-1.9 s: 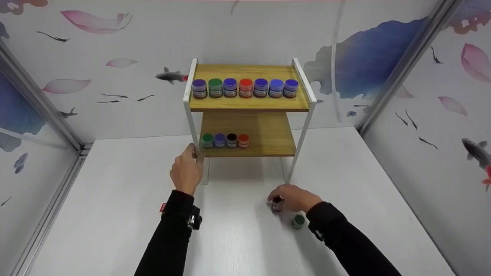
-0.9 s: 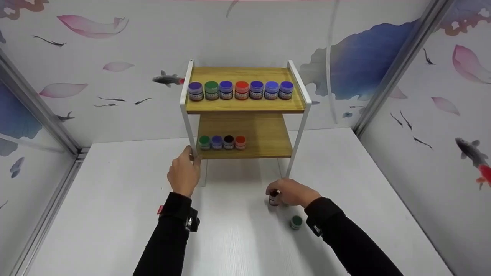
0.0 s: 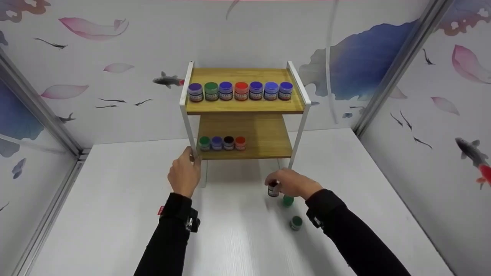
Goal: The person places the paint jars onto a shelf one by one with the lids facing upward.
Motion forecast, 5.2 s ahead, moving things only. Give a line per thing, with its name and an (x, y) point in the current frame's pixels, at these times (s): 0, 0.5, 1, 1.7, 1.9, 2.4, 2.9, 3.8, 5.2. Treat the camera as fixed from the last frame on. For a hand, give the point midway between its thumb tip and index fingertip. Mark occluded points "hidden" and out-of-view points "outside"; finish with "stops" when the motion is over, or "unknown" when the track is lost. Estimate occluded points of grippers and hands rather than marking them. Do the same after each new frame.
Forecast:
black-lidded paint jar: (273, 189) (273, 181) (270, 170) (262, 154) (260, 149) (257, 144) (252, 143) stops
right hand: (273, 189) (273, 181) (271, 170) (265, 154) (262, 149) (257, 143) (254, 142) (257, 140) (279, 187)

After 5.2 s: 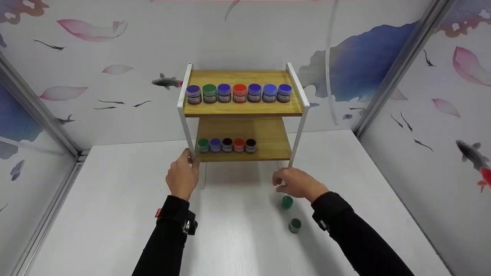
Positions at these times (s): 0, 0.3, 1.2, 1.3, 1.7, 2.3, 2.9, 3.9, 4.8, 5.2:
bright green-lidded paint jar: (287, 202) (287, 202) (287, 202) (287, 203) (286, 202) (288, 202) (286, 203) (282, 202) (279, 190) (279, 185)
right hand: (278, 189) (285, 198) (287, 206) (287, 206) (286, 206) (288, 205) (285, 205) (283, 201) (280, 189) (280, 184)

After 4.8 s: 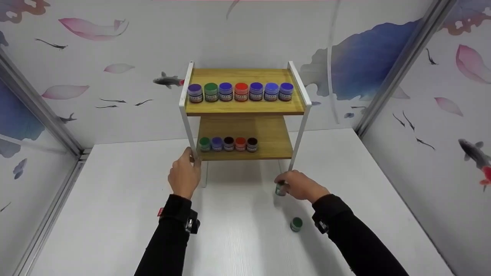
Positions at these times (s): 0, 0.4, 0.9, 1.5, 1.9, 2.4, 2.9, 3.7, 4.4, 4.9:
bright green-lidded paint jar: (281, 189) (281, 183) (277, 174) (272, 161) (269, 151) (267, 145) stops
right hand: (281, 188) (281, 183) (277, 174) (274, 162) (269, 151) (268, 144) (264, 143) (265, 140) (275, 152) (285, 181)

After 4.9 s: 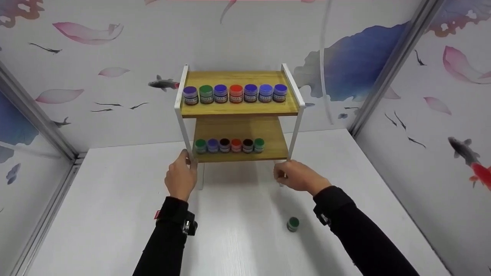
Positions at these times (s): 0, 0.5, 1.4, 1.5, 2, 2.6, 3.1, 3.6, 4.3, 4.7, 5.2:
dark green-lidded paint jar: (293, 224) (293, 224) (292, 222) (292, 220) (289, 215) (288, 214) (286, 209) (285, 199) (282, 185) (278, 175) (275, 162)
right hand: (281, 181) (283, 199) (291, 224) (291, 224) (288, 215) (286, 215) (285, 209) (284, 199) (280, 184) (276, 175) (275, 162)

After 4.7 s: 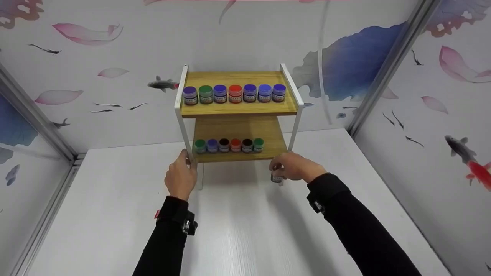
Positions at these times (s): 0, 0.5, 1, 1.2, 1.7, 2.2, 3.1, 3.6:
dark green-lidded paint jar: (277, 175) (274, 161) (274, 160) (274, 159) (274, 156) (273, 149) (268, 145) (269, 144)
right hand: (276, 175) (275, 162) (274, 160) (274, 158) (273, 155) (274, 146) (273, 143) (275, 142)

